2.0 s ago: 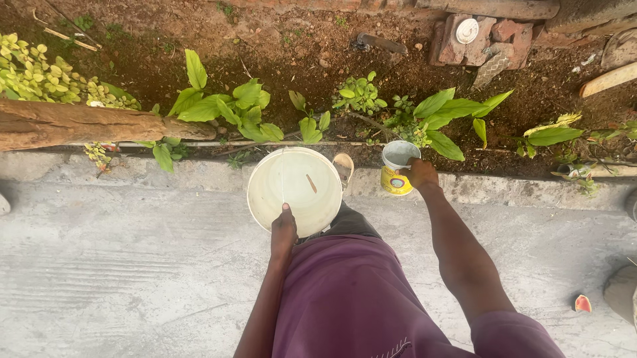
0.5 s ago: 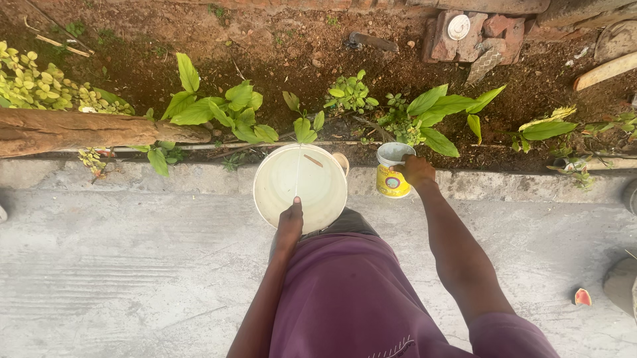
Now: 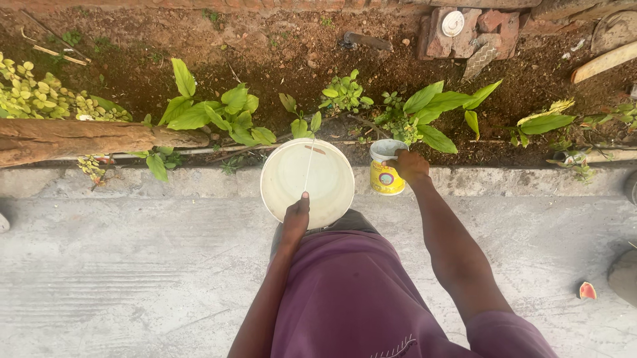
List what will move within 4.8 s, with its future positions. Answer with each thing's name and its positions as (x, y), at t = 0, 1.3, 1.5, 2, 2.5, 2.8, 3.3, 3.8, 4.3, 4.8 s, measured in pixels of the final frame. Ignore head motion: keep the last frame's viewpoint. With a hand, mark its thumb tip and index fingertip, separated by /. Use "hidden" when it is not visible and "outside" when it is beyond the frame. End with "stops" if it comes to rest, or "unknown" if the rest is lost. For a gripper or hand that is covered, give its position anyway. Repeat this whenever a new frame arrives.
white plastic bucket: (307, 184) (300, 183) (300, 183) (300, 183) (300, 184) (300, 184) (295, 189) (297, 198) (295, 200) (293, 195)
small yellow-labelled paint tub: (387, 168) (383, 168) (382, 167) (379, 166) (376, 166) (379, 138) (303, 194) (307, 195) (307, 194) (300, 186)
left hand: (305, 193)/(307, 214) (298, 191)/(302, 211) (298, 191)/(302, 212) (297, 192)/(302, 212) (298, 193)/(303, 214) (297, 194)/(303, 213) (292, 204)/(297, 224) (299, 233)/(303, 246) (293, 246)/(300, 257) (292, 216)/(300, 226)
right hand: (383, 164)/(395, 157) (379, 154)/(397, 156) (378, 152)/(397, 154) (379, 148)/(397, 150) (378, 152)/(395, 150) (379, 164)/(392, 157) (317, 216)/(320, 202) (311, 190)/(321, 185) (307, 182)/(312, 180) (311, 207)/(316, 198)

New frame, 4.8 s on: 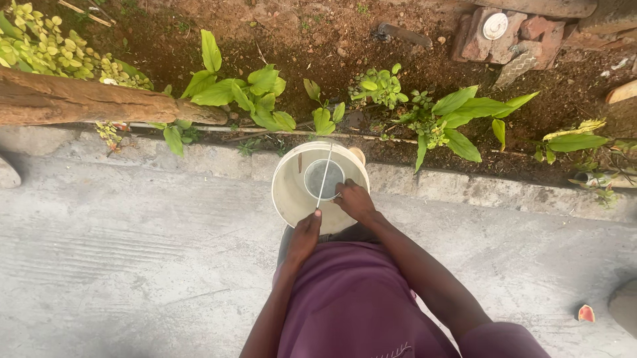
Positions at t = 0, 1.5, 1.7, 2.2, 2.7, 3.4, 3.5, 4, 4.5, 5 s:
small yellow-labelled paint tub: (323, 179) (403, 169) (404, 170) (407, 170) stops
left hand: (317, 210)/(322, 220) (325, 201)/(317, 220) (325, 199)/(318, 219) (324, 198)/(319, 216) (325, 197)/(320, 217) (324, 198)/(318, 217) (324, 198)/(318, 217) (324, 198)/(319, 217) (326, 199)/(322, 217) (330, 198)/(324, 217)
right hand: (333, 202)/(339, 193) (399, 171)/(410, 164) (400, 172)/(413, 166) (403, 169)/(415, 163) (403, 167)/(417, 161) (405, 165)/(420, 159) (405, 164)/(421, 158) (406, 159)/(423, 153) (406, 154)/(425, 154) (405, 150)/(426, 154)

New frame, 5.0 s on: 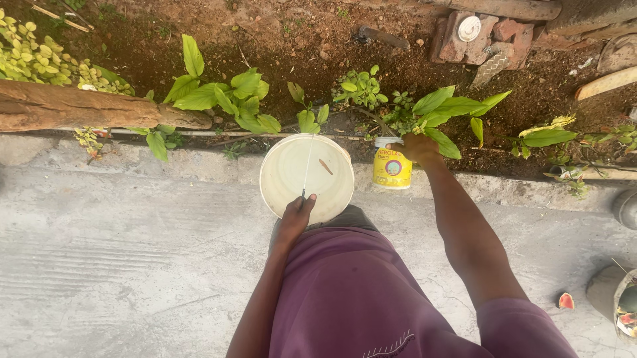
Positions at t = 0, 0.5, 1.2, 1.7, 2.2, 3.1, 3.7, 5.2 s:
white plastic bucket: (307, 179) (308, 179) (308, 179) (312, 185) (311, 189) (301, 191) (276, 189) (279, 189)
small yellow-labelled paint tub: (392, 163) (389, 162) (353, 173) (299, 191) (311, 187) (305, 182) (339, 165) (357, 163)
left hand: (313, 195)/(309, 215) (316, 196)/(312, 214) (316, 193)/(314, 210) (319, 217)/(310, 234) (318, 237)/(316, 246) (307, 216)/(305, 232) (280, 202)/(286, 216) (286, 204)/(287, 220)
right hand: (387, 147)/(407, 150) (388, 141)/(408, 155) (362, 201)/(370, 193) (312, 183)/(317, 188) (325, 179)/(329, 186) (317, 201)/(319, 194) (353, 192)/(356, 185) (355, 167)/(361, 158)

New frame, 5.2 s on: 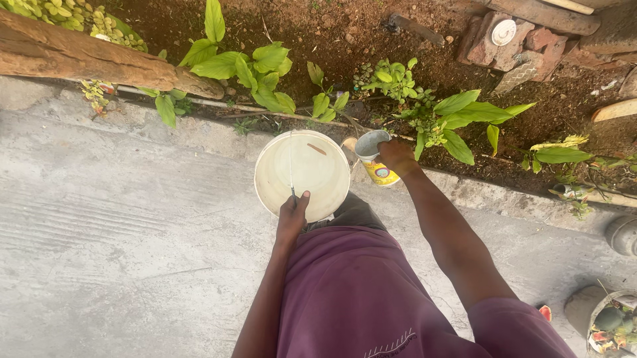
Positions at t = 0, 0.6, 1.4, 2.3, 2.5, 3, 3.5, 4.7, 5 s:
small yellow-labelled paint tub: (378, 158) (380, 157) (380, 157) (385, 163) (386, 165) (387, 166) (374, 133) (310, 176) (310, 175)
left hand: (307, 191)/(306, 208) (306, 191)/(304, 209) (306, 192)/(307, 208) (306, 192)/(306, 208) (307, 192)/(306, 208) (308, 193)/(308, 209) (310, 191)/(310, 208) (319, 230)/(320, 238) (313, 232)/(316, 246)
right hand: (376, 162)/(382, 154) (376, 163)/(385, 152) (376, 161)/(382, 148) (374, 159)/(384, 148) (374, 159)/(385, 148) (372, 159)/(384, 148) (378, 154)/(389, 142) (324, 169)/(325, 181) (324, 158)/(324, 164)

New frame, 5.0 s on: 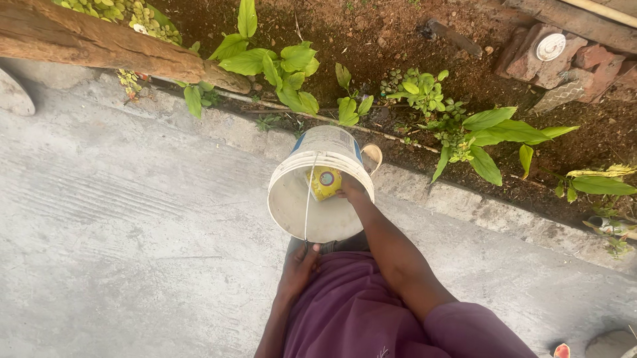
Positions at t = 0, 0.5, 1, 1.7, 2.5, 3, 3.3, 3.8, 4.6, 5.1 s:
white plastic bucket: (320, 187) (321, 187) (302, 179) (292, 184) (296, 181) (296, 181) (296, 180) (298, 178) (305, 179) (320, 171)
small yellow-labelled paint tub: (324, 182) (328, 167) (361, 179) (393, 168) (400, 169) (406, 176) (406, 176) (380, 145) (372, 142) (394, 133)
left hand: (317, 244)/(320, 258) (317, 221)/(318, 233) (305, 196)/(307, 210) (292, 199)/(296, 213) (298, 199)/(302, 210) (299, 198)/(302, 209) (300, 198)/(303, 209) (310, 195)/(312, 211) (316, 199)/(323, 208) (273, 189)/(248, 186)
right hand: (340, 166)/(340, 172) (335, 191)/(339, 183) (372, 210)/(378, 201) (386, 174)/(396, 162) (389, 173)/(400, 161) (393, 172)/(405, 159) (391, 171)/(405, 158) (374, 160)/(383, 163) (350, 169)/(367, 160) (365, 169)/(384, 157)

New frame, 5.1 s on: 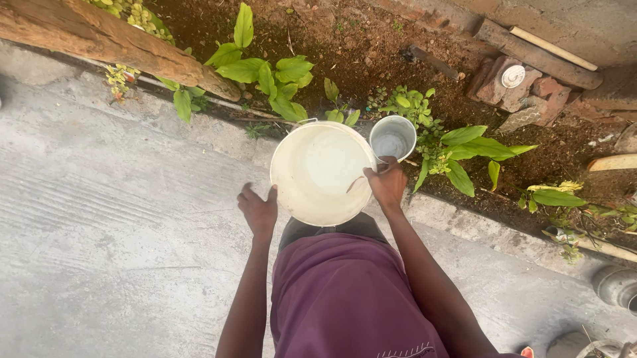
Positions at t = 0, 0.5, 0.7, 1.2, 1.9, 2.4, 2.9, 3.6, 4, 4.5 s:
white plastic bucket: (322, 173) (347, 164) (352, 166) (354, 165) (357, 164) (349, 173) (330, 171) (288, 172) (283, 174) (281, 173)
small yellow-labelled paint tub: (392, 139) (429, 132) (431, 132) (470, 135) (341, 157) (336, 154) (341, 150) (383, 164) (396, 176) (403, 184)
left hand: (274, 190)/(249, 186) (312, 186)/(303, 174) (309, 190)/(303, 176) (310, 190)/(298, 181) (314, 195)/(302, 182) (308, 207)/(295, 196) (299, 202)/(283, 195) (271, 202)/(254, 205) (265, 204)/(250, 208) (262, 202)/(247, 205)
right hand: (366, 171)/(382, 161) (397, 167)/(415, 156) (402, 163)/(423, 156) (462, 168)/(476, 161) (361, 159)/(350, 167) (356, 149)/(358, 155) (351, 176)/(355, 169) (384, 177)/(394, 166) (390, 180)/(399, 170) (395, 185)/(406, 175)

